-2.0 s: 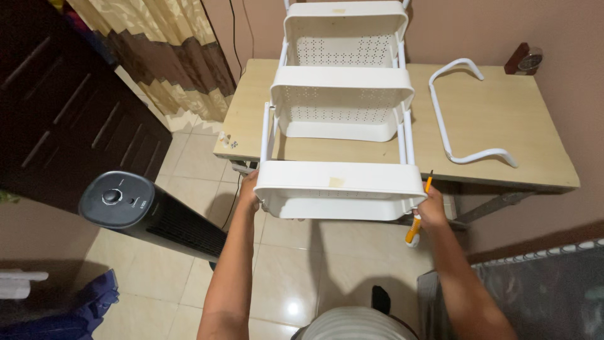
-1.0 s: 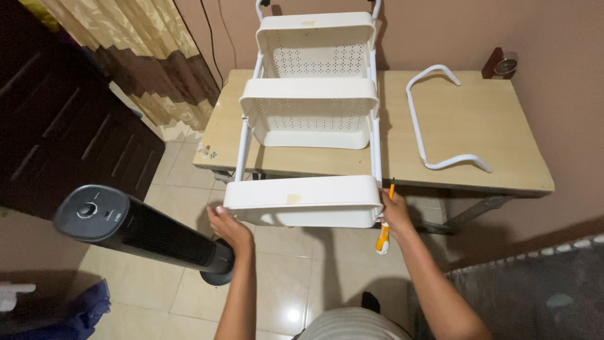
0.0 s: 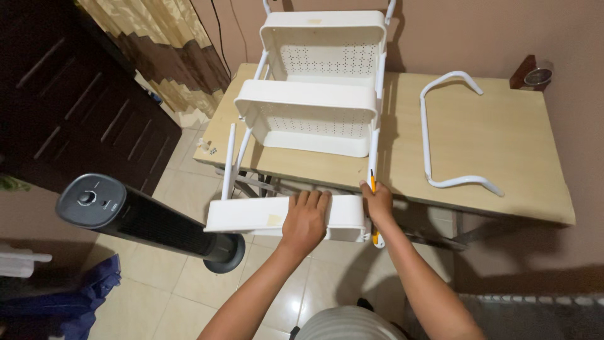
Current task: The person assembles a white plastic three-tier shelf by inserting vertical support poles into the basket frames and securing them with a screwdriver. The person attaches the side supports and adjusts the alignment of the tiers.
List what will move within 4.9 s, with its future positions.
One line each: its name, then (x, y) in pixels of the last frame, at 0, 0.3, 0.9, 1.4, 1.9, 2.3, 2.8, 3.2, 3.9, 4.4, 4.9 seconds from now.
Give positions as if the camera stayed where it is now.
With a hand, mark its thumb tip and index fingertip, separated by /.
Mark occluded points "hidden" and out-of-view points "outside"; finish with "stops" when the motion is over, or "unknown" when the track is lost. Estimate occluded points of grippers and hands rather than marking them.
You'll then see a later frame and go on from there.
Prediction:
orange and white screwdriver: (376, 210) (374, 209) (378, 210) (373, 210) (372, 211) (392, 209) (394, 187) (394, 161) (404, 171) (403, 174) (414, 168)
left hand: (320, 211)/(326, 192) (320, 212)/(326, 192) (320, 205)/(328, 187) (318, 205)/(326, 187) (326, 204)/(332, 185) (319, 204)/(328, 186) (318, 207)/(330, 184) (310, 216)/(322, 182) (297, 230)/(295, 193) (307, 233)/(308, 186) (355, 161)/(359, 121)
right hand: (362, 182)/(368, 193) (363, 182)/(368, 193) (363, 181)/(367, 192) (360, 181)/(365, 192) (362, 181)/(363, 190) (398, 177)/(393, 182) (393, 163)/(389, 165) (392, 160)/(392, 159) (391, 153)/(396, 157) (389, 161)/(396, 151) (382, 147)/(376, 151)

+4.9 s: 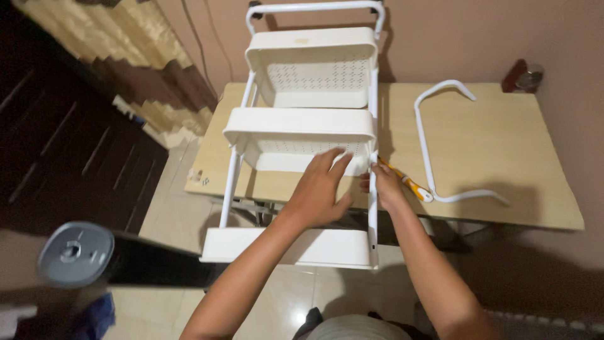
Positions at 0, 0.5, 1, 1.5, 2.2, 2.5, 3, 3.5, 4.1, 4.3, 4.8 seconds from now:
white three-tier basket shelf: (302, 140) (305, 135) (309, 133) (303, 130) (300, 139) (303, 138) (302, 138) (304, 137) (303, 138) (299, 137) (287, 137)
left hand: (348, 196)/(348, 154) (425, 116)/(408, 98) (388, 111)/(376, 107) (398, 109)/(384, 105) (368, 116)/(370, 110) (367, 117)/(371, 109) (370, 119)/(370, 111) (375, 116)/(373, 110) (385, 111)/(376, 113) (372, 118)/(373, 108) (376, 105)/(371, 112)
right hand: (375, 164)/(368, 169) (379, 160)/(377, 164) (391, 157)/(393, 139) (373, 157)/(376, 159) (381, 159)/(380, 166) (381, 160)/(374, 173) (381, 166)/(371, 173) (382, 163)/(378, 176) (381, 168)/(382, 176) (391, 168)/(372, 176) (374, 171)/(363, 182)

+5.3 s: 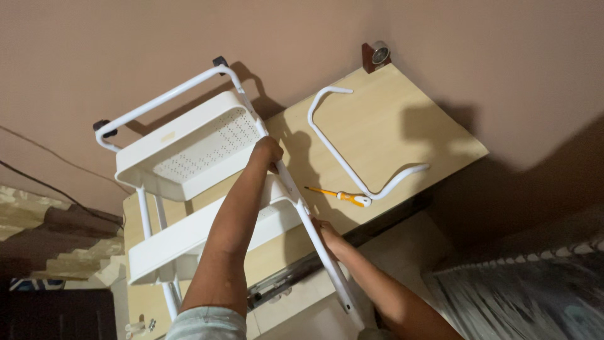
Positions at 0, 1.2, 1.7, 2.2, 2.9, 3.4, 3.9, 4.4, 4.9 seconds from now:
white three-tier basket shelf: (208, 232) (214, 227) (214, 227) (219, 229) (222, 222) (220, 219) (224, 220) (230, 218) (237, 219)
left hand: (276, 156)/(277, 163) (278, 155)/(279, 161) (279, 150)/(278, 155) (292, 146)/(277, 152) (301, 198)/(280, 164) (299, 199)/(278, 168) (299, 202)/(277, 163) (177, 268)/(138, 260) (191, 310)/(184, 307)
right hand: (311, 216)/(309, 234) (316, 222)/(309, 236) (313, 224)/(310, 239) (319, 216)/(318, 236) (322, 219)/(325, 238) (325, 225)/(323, 236) (324, 226)/(322, 235) (318, 232)/(319, 239) (318, 234)/(317, 243)

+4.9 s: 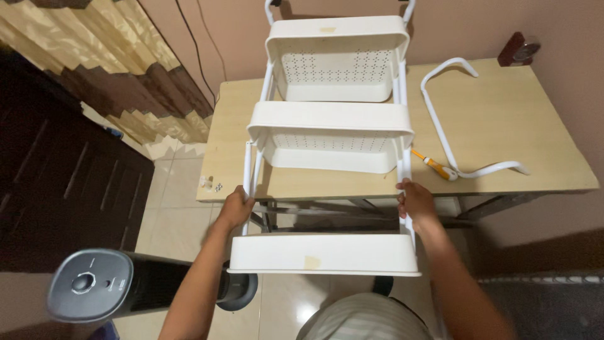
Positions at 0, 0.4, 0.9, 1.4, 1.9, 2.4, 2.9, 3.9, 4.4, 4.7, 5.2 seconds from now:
white three-tier basket shelf: (330, 137) (330, 139) (334, 146) (328, 137) (311, 149) (297, 148) (297, 136) (290, 138) (280, 139) (275, 139) (276, 143)
left hand: (252, 199)/(245, 195) (250, 197)/(247, 195) (246, 203)/(242, 198) (232, 229)/(236, 217) (245, 267)/(237, 244) (238, 279)/(226, 256) (233, 277)/(214, 259) (230, 287)/(211, 265) (235, 284)/(214, 266) (234, 288)/(213, 267) (231, 288)/(213, 268)
right hand: (406, 182)/(399, 190) (400, 180)/(409, 186) (256, 190)/(265, 193) (250, 180)/(255, 183) (239, 181)/(245, 191) (235, 216)/(221, 212) (246, 223)/(246, 221) (236, 223)/(235, 220) (244, 247)/(251, 237) (247, 246)/(248, 241) (240, 246)/(238, 237)

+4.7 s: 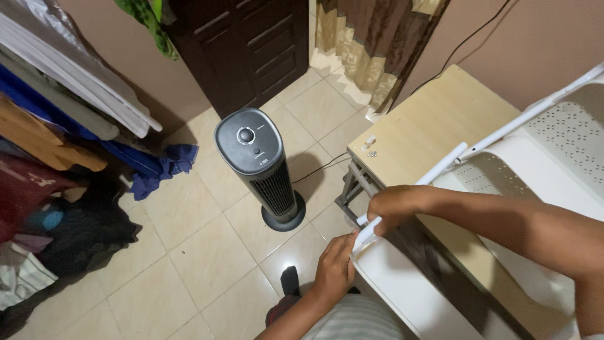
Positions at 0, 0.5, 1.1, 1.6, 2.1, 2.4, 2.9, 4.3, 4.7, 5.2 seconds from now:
white three-tier basket shelf: (538, 194) (532, 196) (535, 196) (537, 195) (532, 197) (531, 198) (533, 199) (536, 208) (543, 214) (553, 221)
left hand: (350, 258)/(356, 230) (349, 256)/(354, 231) (352, 262)/(352, 231) (351, 263)/(354, 235) (350, 264)/(350, 235) (349, 267)/(351, 239) (352, 267)/(354, 239) (349, 255)/(356, 238) (346, 251)/(361, 237) (375, 240)/(371, 243)
right hand: (382, 234)/(384, 229) (372, 224)/(380, 218) (393, 218)/(391, 215) (396, 226)/(394, 215) (388, 213)/(388, 209) (382, 214)/(380, 212) (395, 225)/(394, 222) (388, 217)/(388, 213) (382, 216)/(391, 211) (404, 231)/(389, 209)

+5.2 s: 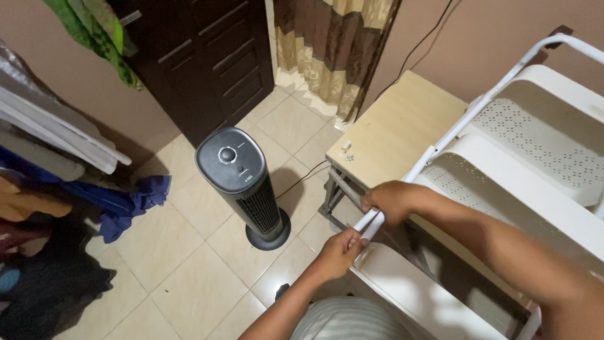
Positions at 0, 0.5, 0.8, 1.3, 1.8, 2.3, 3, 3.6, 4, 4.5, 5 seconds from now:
white three-tier basket shelf: (514, 200) (504, 196) (499, 196) (507, 199) (503, 192) (507, 192) (511, 188) (513, 191) (514, 196) (513, 187) (512, 181)
left hand: (364, 243)/(360, 247) (363, 251)/(360, 253) (362, 254)/(356, 254) (365, 258)/(359, 260) (367, 260)/(362, 260) (365, 255)/(361, 254) (367, 262)/(363, 261) (365, 261)/(363, 258) (367, 260)/(366, 256) (364, 288)/(360, 254) (356, 269)/(357, 257)
right hand: (389, 230)/(372, 212) (388, 235)/(388, 229) (372, 222)/(374, 218) (386, 242)/(379, 232) (384, 241)/(381, 234) (381, 246)/(375, 232) (359, 233)/(377, 233) (365, 247)/(368, 240) (356, 236)/(371, 237) (385, 235)/(387, 230) (358, 217)/(381, 222)

